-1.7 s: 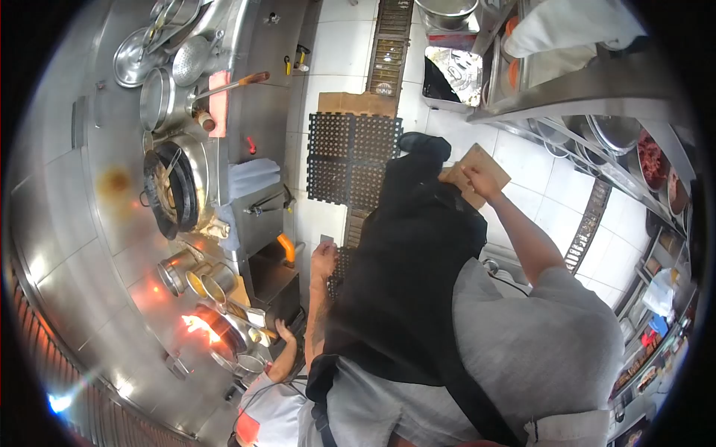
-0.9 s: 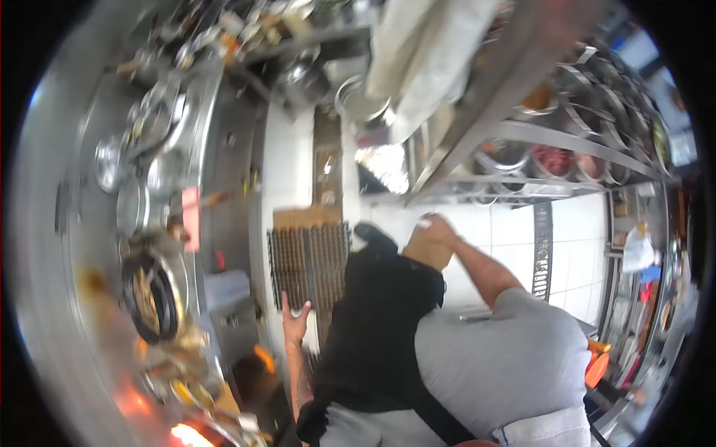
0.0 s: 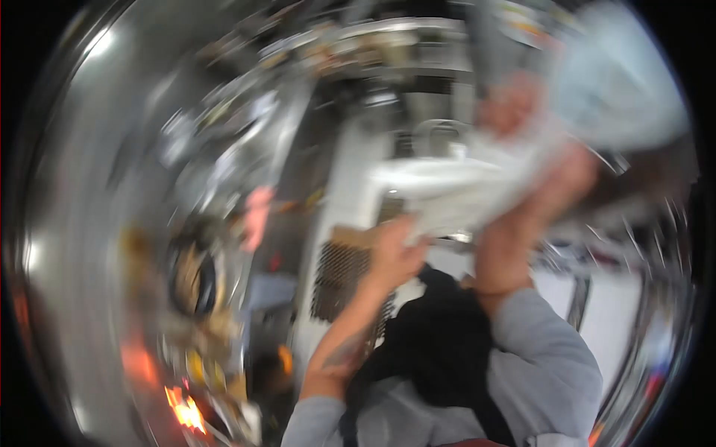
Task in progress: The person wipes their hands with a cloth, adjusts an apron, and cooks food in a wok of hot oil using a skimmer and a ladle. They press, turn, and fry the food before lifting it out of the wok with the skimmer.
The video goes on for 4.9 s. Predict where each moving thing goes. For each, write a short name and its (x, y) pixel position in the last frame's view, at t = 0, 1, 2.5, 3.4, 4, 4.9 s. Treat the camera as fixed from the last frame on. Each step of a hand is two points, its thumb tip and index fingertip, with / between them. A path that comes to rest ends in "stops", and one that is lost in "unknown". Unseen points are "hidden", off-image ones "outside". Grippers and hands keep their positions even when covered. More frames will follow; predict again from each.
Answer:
white cloth towel: (526, 151) (365, 280) stops
wire mesh skimmer: (193, 264) (193, 264) (180, 285) (183, 272) (149, 273) (168, 291)
left hand: (424, 233)/(422, 224) (217, 239)/(226, 243) (178, 325)/(178, 325) (187, 317)/(187, 318) (171, 310)/(172, 310) (181, 326)/(181, 327)
right hand: (487, 138)/(501, 103) (392, 240)/(395, 227) (382, 287)/(381, 277) (381, 282)/(382, 273) (400, 283)/(401, 274) (374, 288)/(374, 279)

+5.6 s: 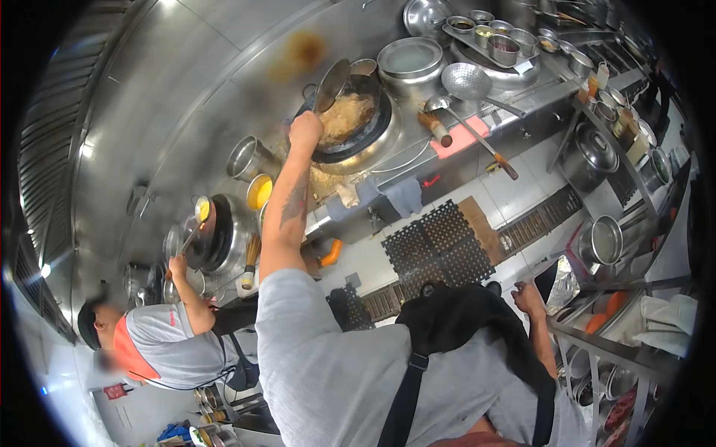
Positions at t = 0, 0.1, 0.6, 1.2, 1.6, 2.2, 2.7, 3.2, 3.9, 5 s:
wire mesh skimmer: (329, 89) (329, 84) (325, 91) (322, 106) (357, 110) stops
left hand: (313, 119)/(310, 121) (309, 122)/(305, 123) (312, 124)/(308, 124) (355, 118)/(349, 120) (475, 210)/(466, 209) (408, 312)/(410, 315) (406, 333)/(408, 339) (421, 311)/(422, 313) (412, 331)/(411, 332) (416, 327)/(416, 330)
right hand: (512, 293)/(516, 286) (511, 293)/(515, 284) (499, 271)/(502, 265) (518, 187)/(514, 180) (523, 177)/(517, 171) (537, 302)/(537, 305) (537, 341)/(522, 346) (537, 345)/(518, 351) stops

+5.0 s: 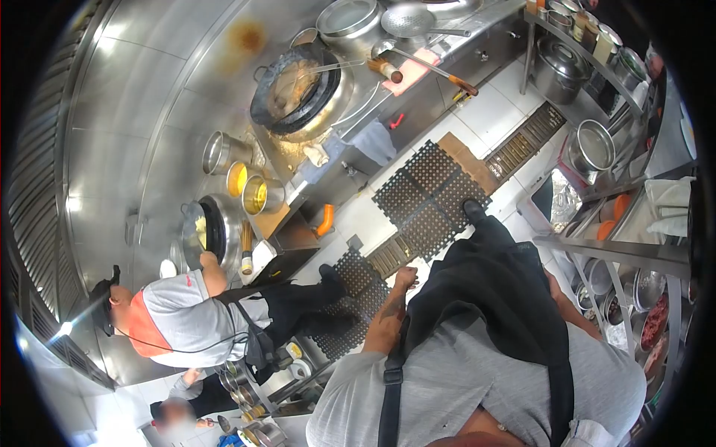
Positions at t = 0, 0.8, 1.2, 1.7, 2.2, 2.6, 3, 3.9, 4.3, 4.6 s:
white cloth towel: (669, 208) (669, 208) hidden hidden (679, 231) hidden (667, 164) (663, 180) (665, 191) (670, 199)

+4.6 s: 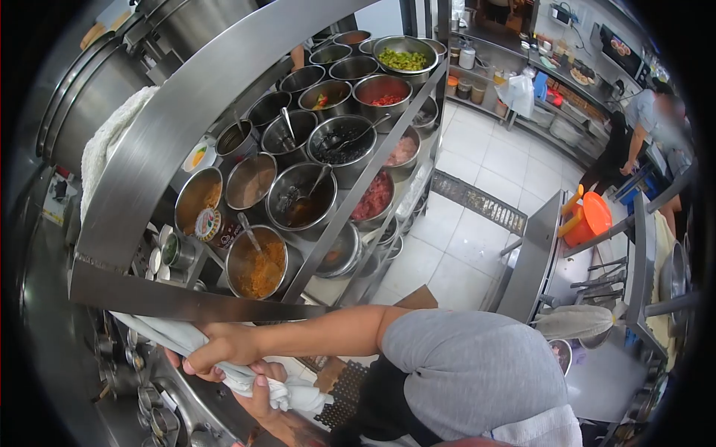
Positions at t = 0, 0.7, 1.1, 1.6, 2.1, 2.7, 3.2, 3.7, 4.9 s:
white cloth towel: (229, 367) (227, 363) (201, 357) (209, 375) (189, 411) (209, 373) (186, 360) (217, 351) (217, 351)
left hand: (261, 380)/(253, 367) (258, 381)/(253, 366) (273, 387)/(260, 377) (296, 423)/(294, 425) outside outside unknown
right hand: (194, 371)/(183, 363) (192, 369)/(182, 361) (194, 378)/(182, 369) (196, 388)/(190, 379) (180, 415)/(179, 420) (182, 395)/(190, 400) (184, 381)/(182, 379) outside outside

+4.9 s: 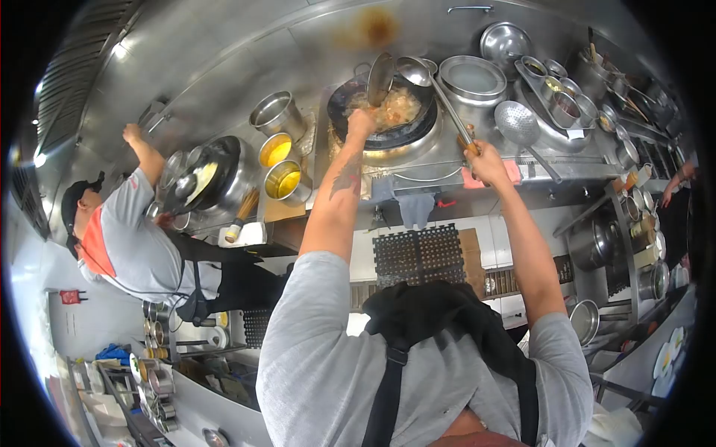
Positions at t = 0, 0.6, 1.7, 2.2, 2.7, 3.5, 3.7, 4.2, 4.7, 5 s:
wire mesh skimmer: (379, 82) (368, 91) (360, 72) (333, 76) (371, 70) (370, 58) (372, 59) (399, 65) (376, 58) (357, 63)
steel ladle with wooden handle: (443, 101) (421, 116) (417, 124) (416, 108) (396, 119) (411, 78) (419, 72) (431, 105) (412, 97) (407, 80)
left hand: (372, 122)/(367, 119) (355, 121)/(353, 127) (335, 111)/(335, 110) (318, 123)/(318, 123) (329, 122)/(332, 117) (354, 105)/(350, 102) (361, 109)/(355, 106) (385, 116)/(380, 113) (349, 105)/(349, 104) (354, 108)/(345, 110)
right hand: (468, 152)/(471, 153) (419, 145)/(419, 154) (454, 149)/(441, 133) (426, 140)/(429, 140) (379, 130)/(380, 128) (414, 80)/(409, 77) (441, 96)/(438, 100) (443, 134)/(444, 137) (418, 88)/(417, 89) (407, 84)/(403, 87)

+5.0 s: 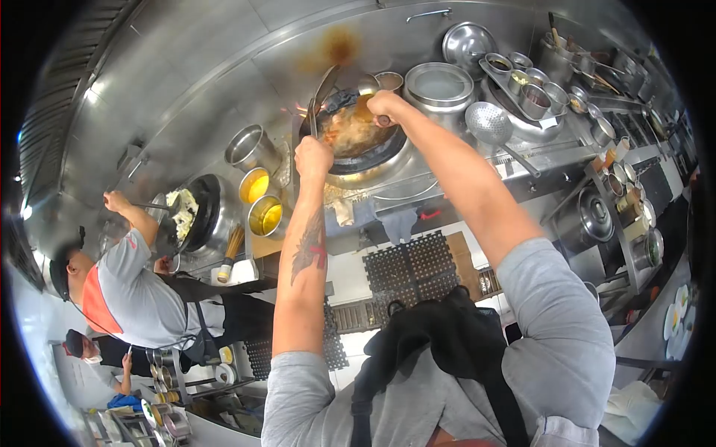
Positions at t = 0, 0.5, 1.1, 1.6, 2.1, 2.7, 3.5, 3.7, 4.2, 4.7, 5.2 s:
white cloth towel: (632, 411) (632, 411) (632, 411) (632, 411) hidden (600, 414) stops
wire mesh skimmer: (322, 92) (352, 131) (370, 130) stops
steel ladle with wooden handle: (374, 101) (453, 131) (478, 168) stops
left hand: (323, 141)/(316, 143) (390, 144)/(379, 145) (509, 307)/(504, 305) (536, 343)/(554, 319) (612, 393)/(619, 393) (497, 309)/(494, 306) (452, 293)/(450, 295) (440, 295)/(435, 297) (437, 303)/(431, 302) (439, 306)/(433, 306) (443, 310)/(436, 309)
right hand: (373, 107)/(369, 111) (481, 167)/(480, 154) (510, 218)/(513, 201) (565, 409)/(573, 411) unknown

